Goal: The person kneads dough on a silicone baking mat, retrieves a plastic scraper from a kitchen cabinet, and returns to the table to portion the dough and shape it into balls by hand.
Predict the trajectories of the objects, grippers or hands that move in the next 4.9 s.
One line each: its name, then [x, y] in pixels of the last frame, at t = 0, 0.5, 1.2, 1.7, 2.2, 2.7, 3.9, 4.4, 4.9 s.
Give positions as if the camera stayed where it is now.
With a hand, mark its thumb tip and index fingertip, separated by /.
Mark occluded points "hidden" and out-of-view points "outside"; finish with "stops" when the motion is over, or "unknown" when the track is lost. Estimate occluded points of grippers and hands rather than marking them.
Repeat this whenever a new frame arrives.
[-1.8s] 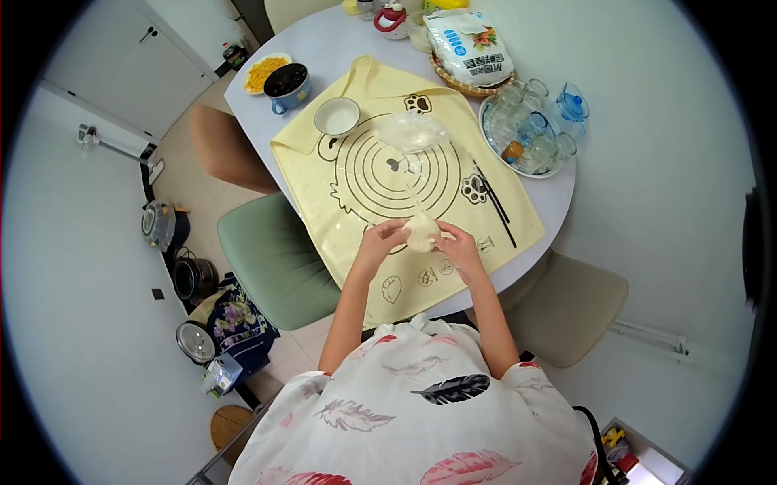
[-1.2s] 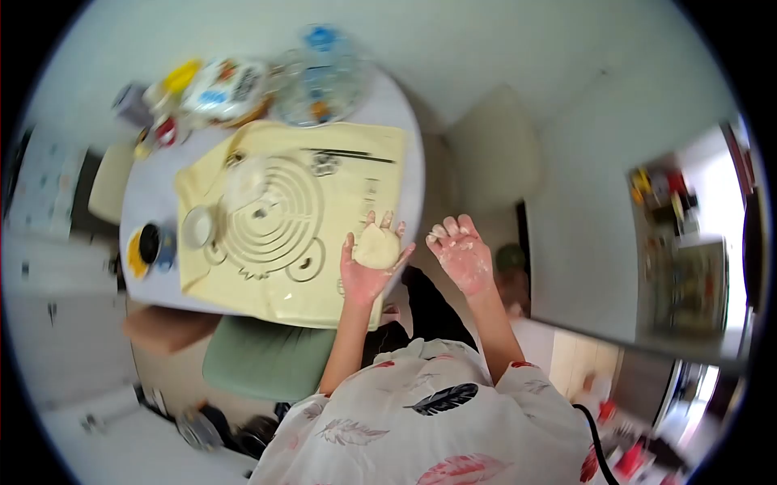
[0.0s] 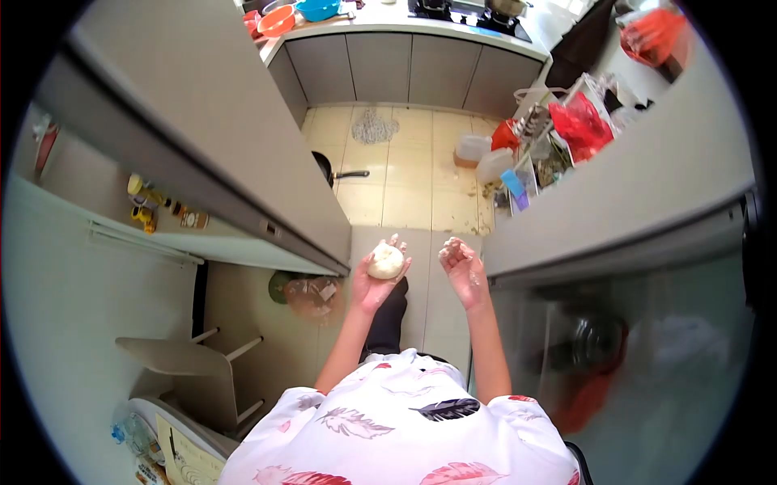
pale dough ball: [385, 261] [355, 100] [350, 72] [349, 89] [340, 91] [345, 97] [352, 110] [345, 94] [339, 74]
white plastic dough scraper: hidden hidden hidden hidden hidden hidden hidden [380, 87] [448, 70]
grey cabinet door with utensil rack: [442, 73] [442, 73] [442, 73] [365, 64] [404, 80] [414, 77] stops
left hand: [371, 255]/[384, 238] [343, 96]/[353, 88] [343, 72]/[344, 71] [343, 90]/[343, 90] [333, 92]/[334, 92] [339, 97]/[340, 97] [346, 110]/[348, 110] [339, 95]/[340, 94] [332, 73]/[334, 72]
right hand: [460, 246]/[455, 241] [416, 95]/[415, 96] [362, 39]/[360, 37] [355, 41]/[353, 38] [396, 61]/[400, 61] [374, 70]/[378, 72] [352, 87]/[358, 86] [382, 90]/[386, 90] [451, 69]/[455, 70]

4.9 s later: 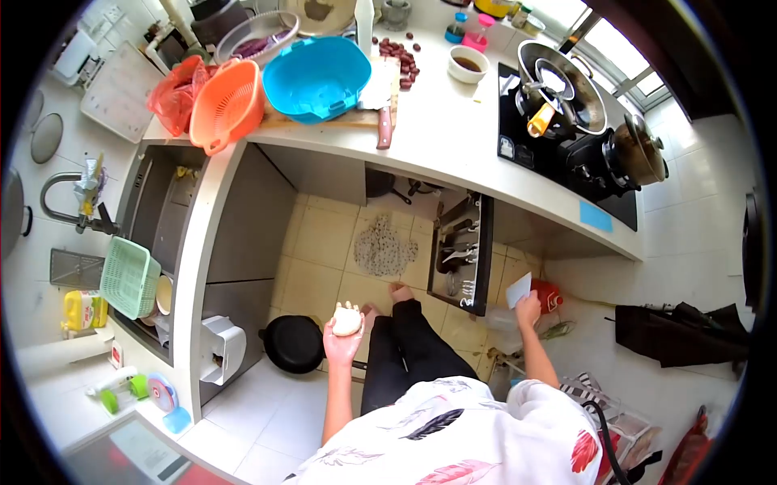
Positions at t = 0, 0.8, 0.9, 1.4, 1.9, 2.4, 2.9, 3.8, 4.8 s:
pale dough ball: [346, 321] [336, 319] [338, 317] [388, 384] [429, 464] outside outside outside outside
white plastic dough scraper: [518, 291] [408, 249] [400, 242] [370, 251] [374, 451] outside outside outside outside
grey cabinet door with utensil rack: [463, 252] [431, 220] [426, 210] [414, 214] hidden hidden hidden hidden hidden
left hand: [333, 319]/[337, 305] [322, 324]/[320, 306] [325, 323]/[320, 305] [384, 397]/[368, 389] [433, 471]/[424, 471] outside outside outside outside
right hand: [523, 295]/[527, 297] [405, 238]/[403, 237] [400, 229]/[398, 229] [368, 247]/[370, 248] [372, 448]/[367, 446] outside outside outside outside

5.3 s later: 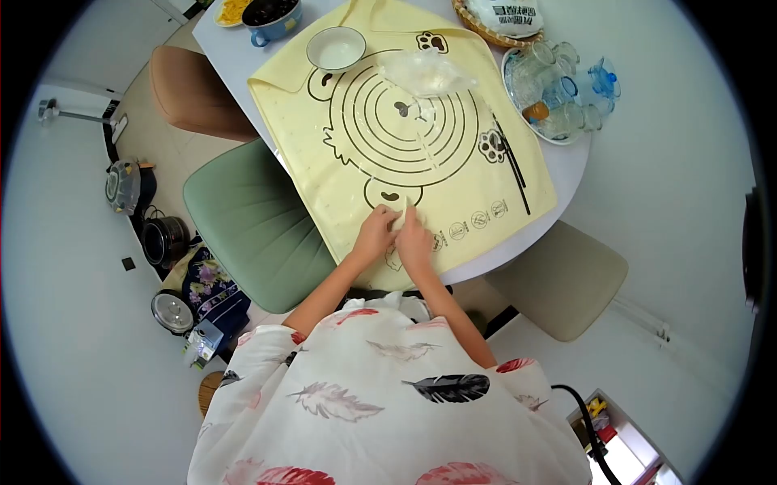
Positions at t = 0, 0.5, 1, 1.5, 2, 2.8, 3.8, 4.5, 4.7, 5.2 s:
pale dough ball: [398, 219] [402, 223] [403, 226] [390, 209] [378, 194] hidden [388, 232] [382, 221] [380, 214] [389, 202]
white plastic dough scraper: [406, 213] [421, 232] [473, 199] [485, 196] stops
left hand: [398, 233]/[400, 215] [400, 227]/[397, 210] [394, 228]/[409, 205] [338, 203]/[342, 187] [351, 203]/[359, 196] [352, 212]/[359, 204] [380, 228]/[383, 223] [377, 226]/[384, 207] [364, 211]/[372, 194] [375, 209]/[385, 197]
right hand: [403, 226]/[409, 213] [422, 240]/[431, 233] [476, 201]/[492, 201] [364, 182]/[380, 156] [412, 147]/[412, 142] [374, 194]/[390, 176] [418, 186]/[417, 178] [412, 232]/[422, 216] [440, 212]/[457, 207] [418, 191]/[433, 173]

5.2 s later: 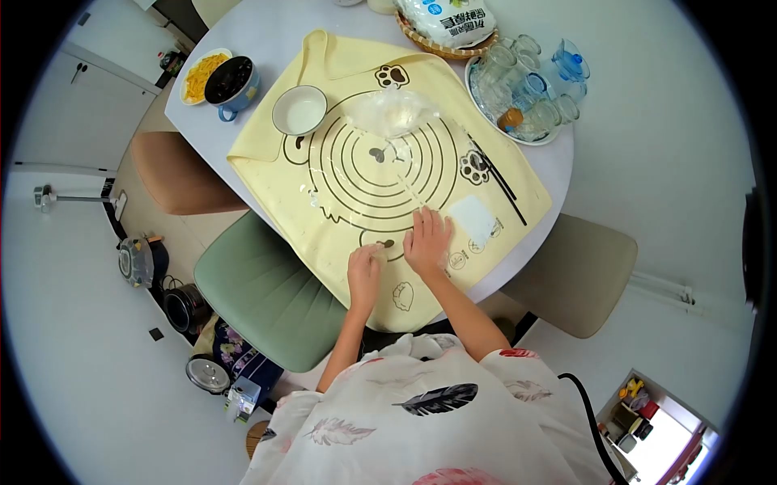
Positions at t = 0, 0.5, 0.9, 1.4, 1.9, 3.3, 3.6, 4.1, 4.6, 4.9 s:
pale dough ball: [381, 256] [376, 263] [372, 269] [372, 269] [372, 269] [372, 269] [372, 269] [372, 269] [368, 258] [365, 251]
small pale dough piece: [431, 250] [437, 240] [406, 257] hidden hidden hidden [435, 234] stops
left hand: [372, 261]/[378, 248] [386, 261]/[390, 250] [400, 247]/[429, 249] [394, 251]/[397, 244] [394, 265]/[401, 257] [383, 262]/[388, 250] [379, 263]/[385, 252] [350, 268]/[348, 257] [327, 265]/[324, 258] [336, 271]/[345, 269]
right hand: [410, 232]/[420, 212] [454, 196]/[445, 197] [412, 247]/[414, 233] [414, 246]/[425, 225] [410, 199]/[418, 183] [413, 194]/[424, 175] [450, 201]/[459, 189] [375, 238]/[375, 222] [339, 238]/[345, 208] [368, 222]/[377, 205]

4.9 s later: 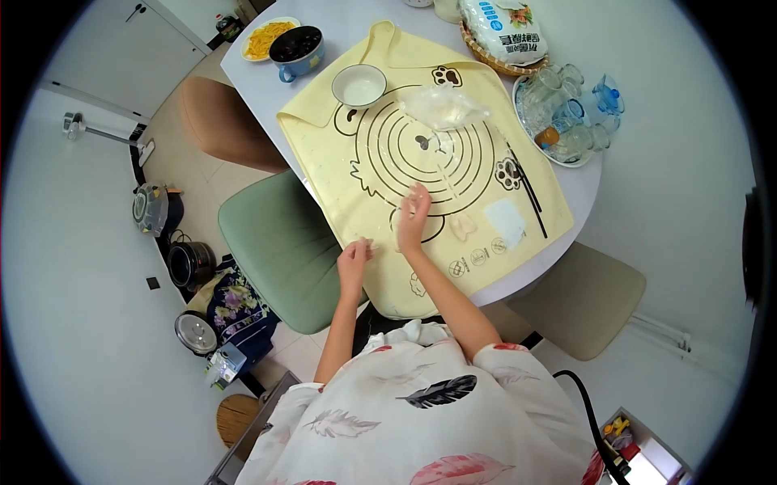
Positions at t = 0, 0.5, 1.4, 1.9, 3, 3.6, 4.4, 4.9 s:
pale dough ball: [398, 223] [421, 252] [415, 251] [415, 251] [408, 222] [388, 180] [415, 167] [413, 153]
left hand: [362, 241]/[370, 242] [409, 249]/[403, 240] [416, 233]/[414, 228] [385, 205]/[385, 204] [374, 221]/[376, 218] [360, 222]/[358, 215] [368, 210]/[371, 203] [369, 209]/[373, 203]
right hand: [405, 199]/[416, 186] [437, 214]/[440, 207] [446, 232]/[431, 220] [447, 214]/[445, 204] [399, 216]/[399, 206] [388, 188]/[402, 176] [408, 184]/[414, 178] [405, 179]/[412, 162]

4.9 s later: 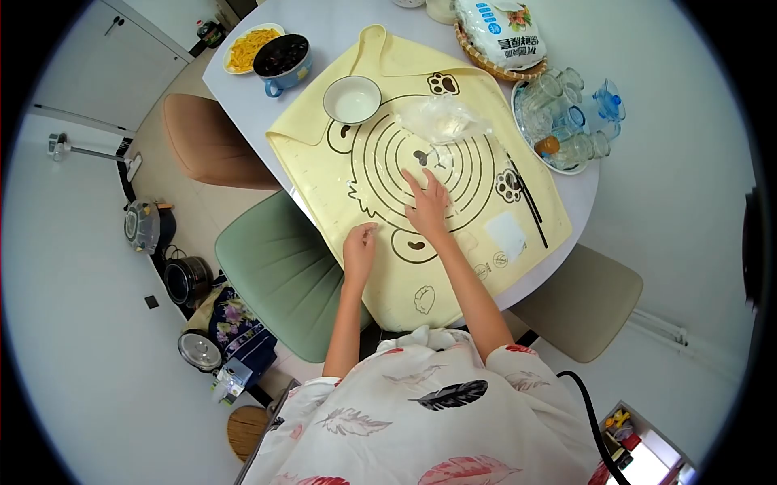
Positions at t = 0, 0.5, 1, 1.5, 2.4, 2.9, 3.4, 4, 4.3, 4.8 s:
pale dough ball: [416, 181] [418, 199] [420, 219] [438, 280] [433, 293] [440, 288] [447, 284] [450, 296] [433, 287] [438, 299]
left hand: [370, 232]/[374, 225] [371, 240]/[374, 234] [374, 252]/[378, 246] [421, 266]/[423, 258] [423, 279]/[426, 279] [384, 268]/[388, 263] [387, 269]/[392, 263] [440, 260]/[441, 265] [431, 253]/[432, 241] [409, 240]/[424, 227]
right hand: [405, 200]/[412, 182] [404, 189]/[417, 168] [422, 177]/[426, 166] [440, 239]/[445, 229] [440, 232]/[443, 220] [413, 262]/[419, 237] [471, 228]/[464, 220] [473, 246]/[478, 235] [479, 257]/[485, 248] [428, 276]/[433, 245]

